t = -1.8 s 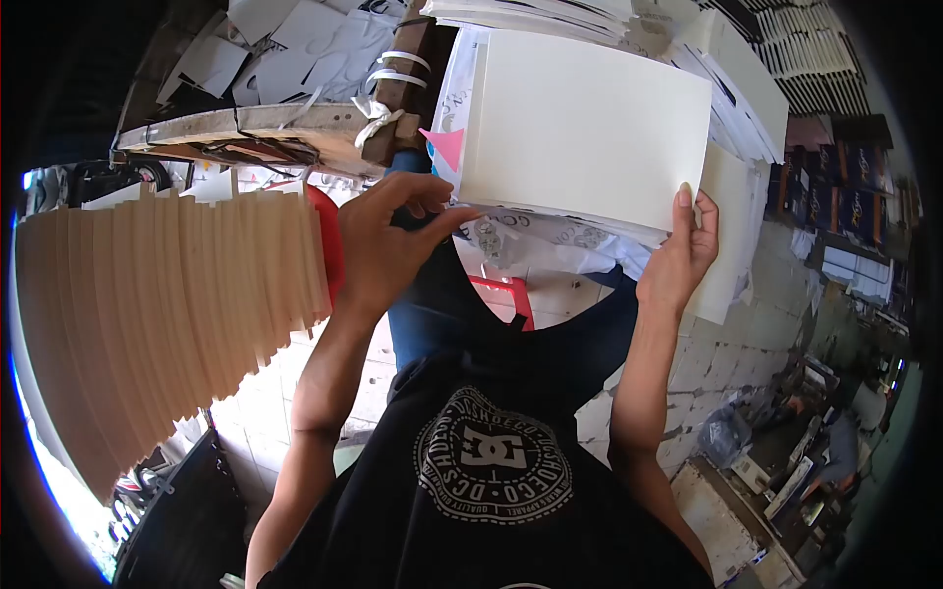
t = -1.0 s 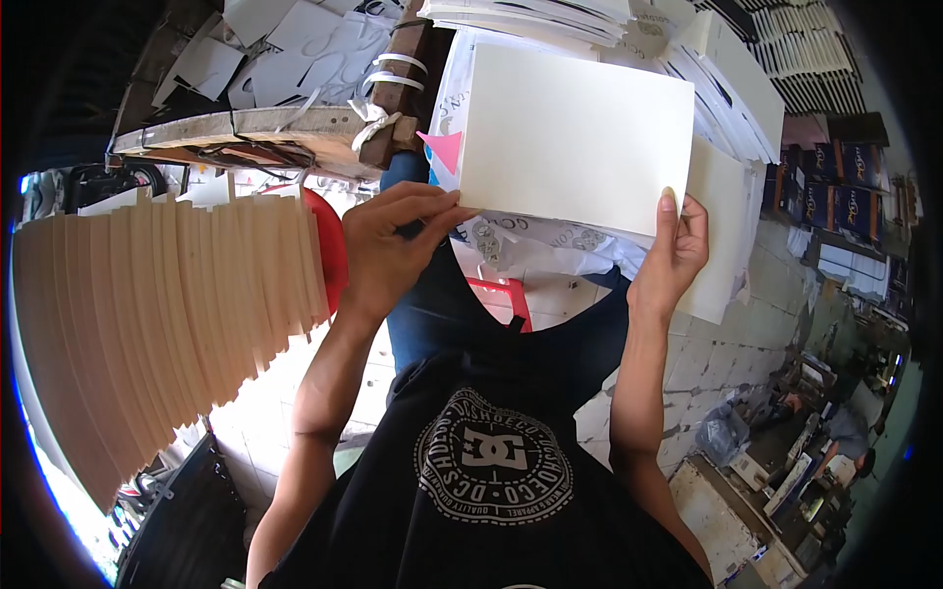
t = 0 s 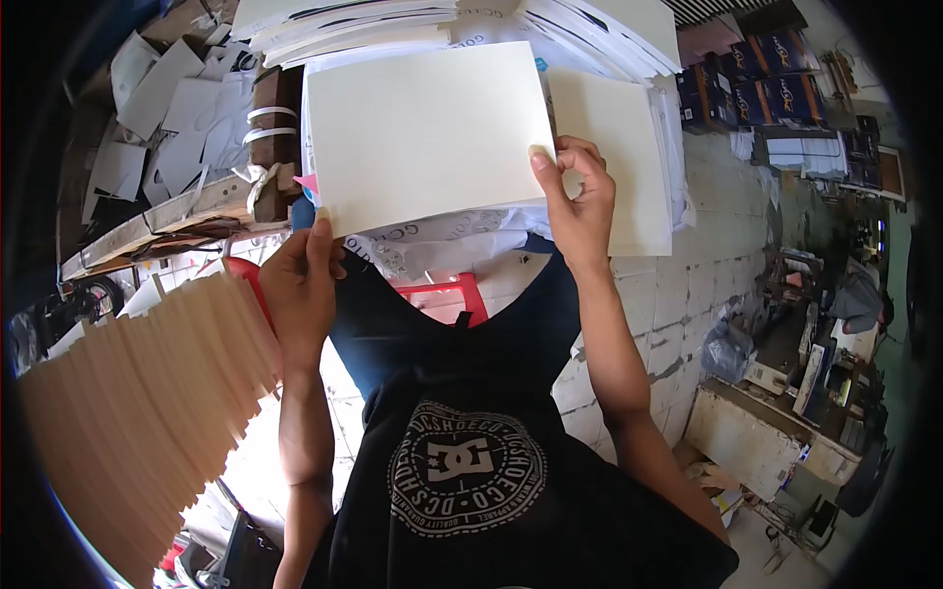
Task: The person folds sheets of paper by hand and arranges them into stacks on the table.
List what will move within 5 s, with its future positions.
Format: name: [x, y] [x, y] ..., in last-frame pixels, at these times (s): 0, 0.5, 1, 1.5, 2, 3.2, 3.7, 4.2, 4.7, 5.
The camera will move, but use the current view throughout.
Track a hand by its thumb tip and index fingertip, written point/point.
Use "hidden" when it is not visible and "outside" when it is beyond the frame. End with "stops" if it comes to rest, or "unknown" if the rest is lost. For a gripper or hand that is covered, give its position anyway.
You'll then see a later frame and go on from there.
cream folded paper sheet: [427, 137] [429, 137] [429, 143] outside outside stops
cream folded paper sheet: [616, 155] [616, 155] [616, 155] [616, 155] [608, 156] [506, 365] [738, 196] [480, 74] [487, 135] [494, 136]
cream book block: hidden [431, 143] [430, 149] outside outside stops
left hand: [323, 219]/[340, 246] [321, 219]/[340, 246] [325, 229]/[347, 266] [267, 299]/[280, 293] [296, 285]/[299, 272] [593, 370]/[602, 337] [166, 166]/[151, 169] [285, 142]/[295, 153] [340, 156]/[336, 179] [347, 154]/[339, 183]
right hand: [534, 158]/[550, 177] [519, 183]/[570, 128] [493, 247]/[541, 153] unknown

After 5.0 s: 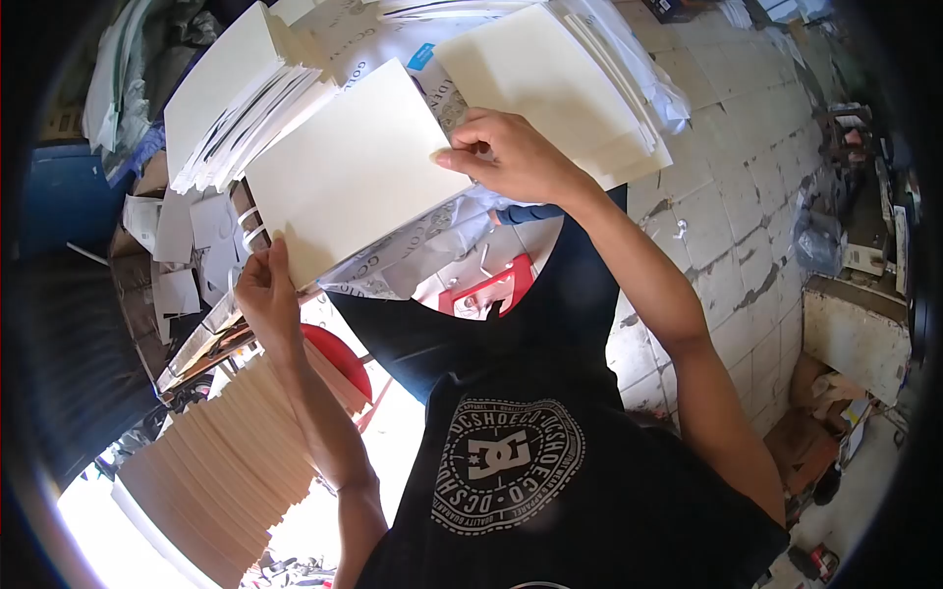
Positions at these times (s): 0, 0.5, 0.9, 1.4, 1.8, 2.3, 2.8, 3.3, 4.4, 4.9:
cream folded paper sheet: [355, 168] [359, 167] [358, 169] [339, 180] [341, 182] [339, 183] [348, 181] [320, 178] hidden hidden
cream folded paper sheet: [548, 91] [548, 91] [548, 91] [548, 91] [548, 91] [548, 91] [548, 91] [548, 91] [553, 87] [627, 93]
left hand: [276, 239]/[289, 258] [279, 236]/[292, 252] [279, 236]/[291, 252] [280, 243]/[288, 255] [314, 285]/[300, 283] [307, 282]/[300, 281] [294, 275]/[302, 286] [297, 341]/[309, 329] [306, 291]/[290, 290] [284, 296]/[295, 293]
right hand: [441, 162]/[471, 160] [440, 164]/[475, 161] [441, 165]/[477, 164] [442, 168]/[478, 166] [442, 169]/[478, 169] [446, 169]/[469, 153] [399, 298]/[371, 235] [305, 279]/[275, 262] [654, 104]/[662, 107] [809, 195]/[799, 171]

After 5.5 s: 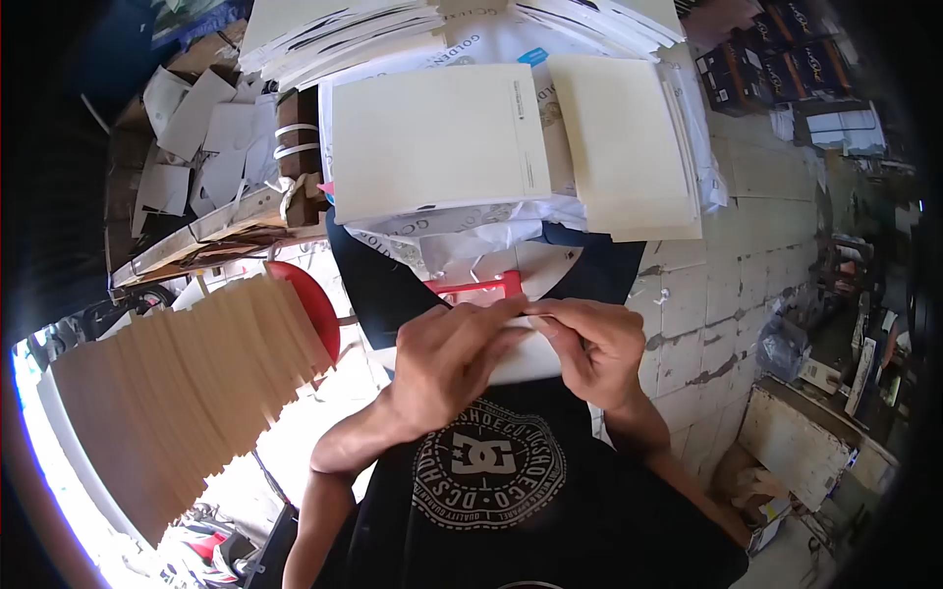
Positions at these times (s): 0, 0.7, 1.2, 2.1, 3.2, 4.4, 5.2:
cream folded paper sheet: [508, 353] [546, 291] [732, 97] [451, 133] [445, 135] [439, 144] outside
cream book block with printed title: [439, 138] [439, 138] [439, 138] hidden hidden [442, 152] [326, 8]
left hand: [507, 341]/[503, 294] [364, 246]/[385, 253] [332, 208]/[334, 216] [372, 246]/[362, 238] [365, 228]/[382, 251] [364, 239]/[382, 265] [308, 307]/[311, 298]
right hand: [536, 324]/[540, 303] [665, 296]/[672, 298] [779, 212]/[780, 194] [546, 143]/[539, 132] [544, 146]/[558, 156] [505, 232]/[524, 133] [317, 40]/[324, 2]

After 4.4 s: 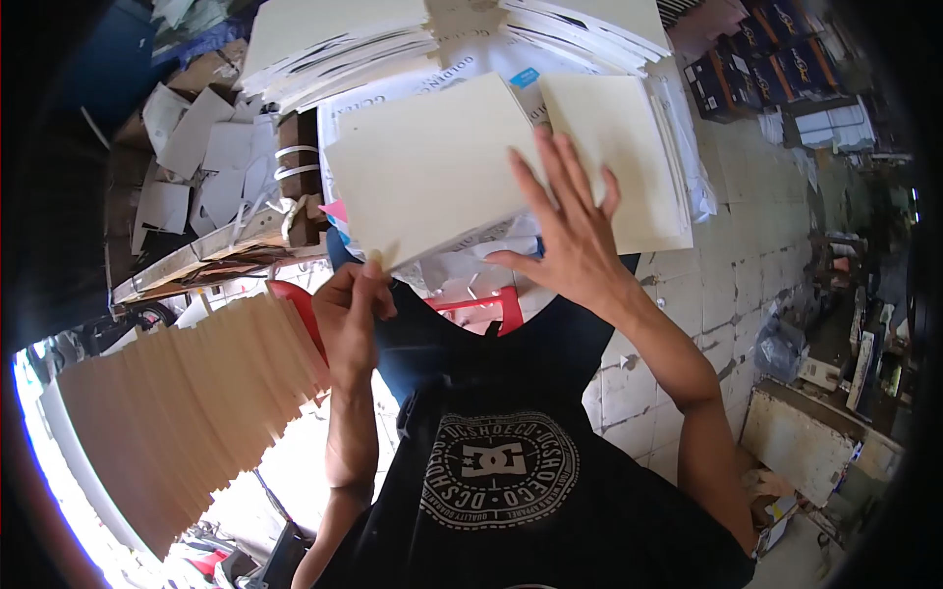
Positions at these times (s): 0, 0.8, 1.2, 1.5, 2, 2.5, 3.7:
cream folded paper sheet: [436, 166] [318, 19] [327, 25] stops
cream folded paper sheet: [616, 155] [616, 155] [611, 155] [630, 156] [617, 361] [506, 361] [443, 148]
cream book block with printed title: [439, 174] [324, 32] [332, 38] stops
left hand: [368, 259]/[385, 284] [314, 324]/[317, 316] [347, 289]/[351, 285] [493, 293]/[487, 282] [652, 367]/[659, 345] [559, 343]/[554, 302] [351, 203]/[350, 226]
right hand: [501, 250]/[517, 155] [320, 67]/[326, 28] [672, 195]/[687, 195] [709, 197]/[708, 199] [710, 354]/[702, 330] [562, 317]/[558, 320] [535, 176]/[552, 183]

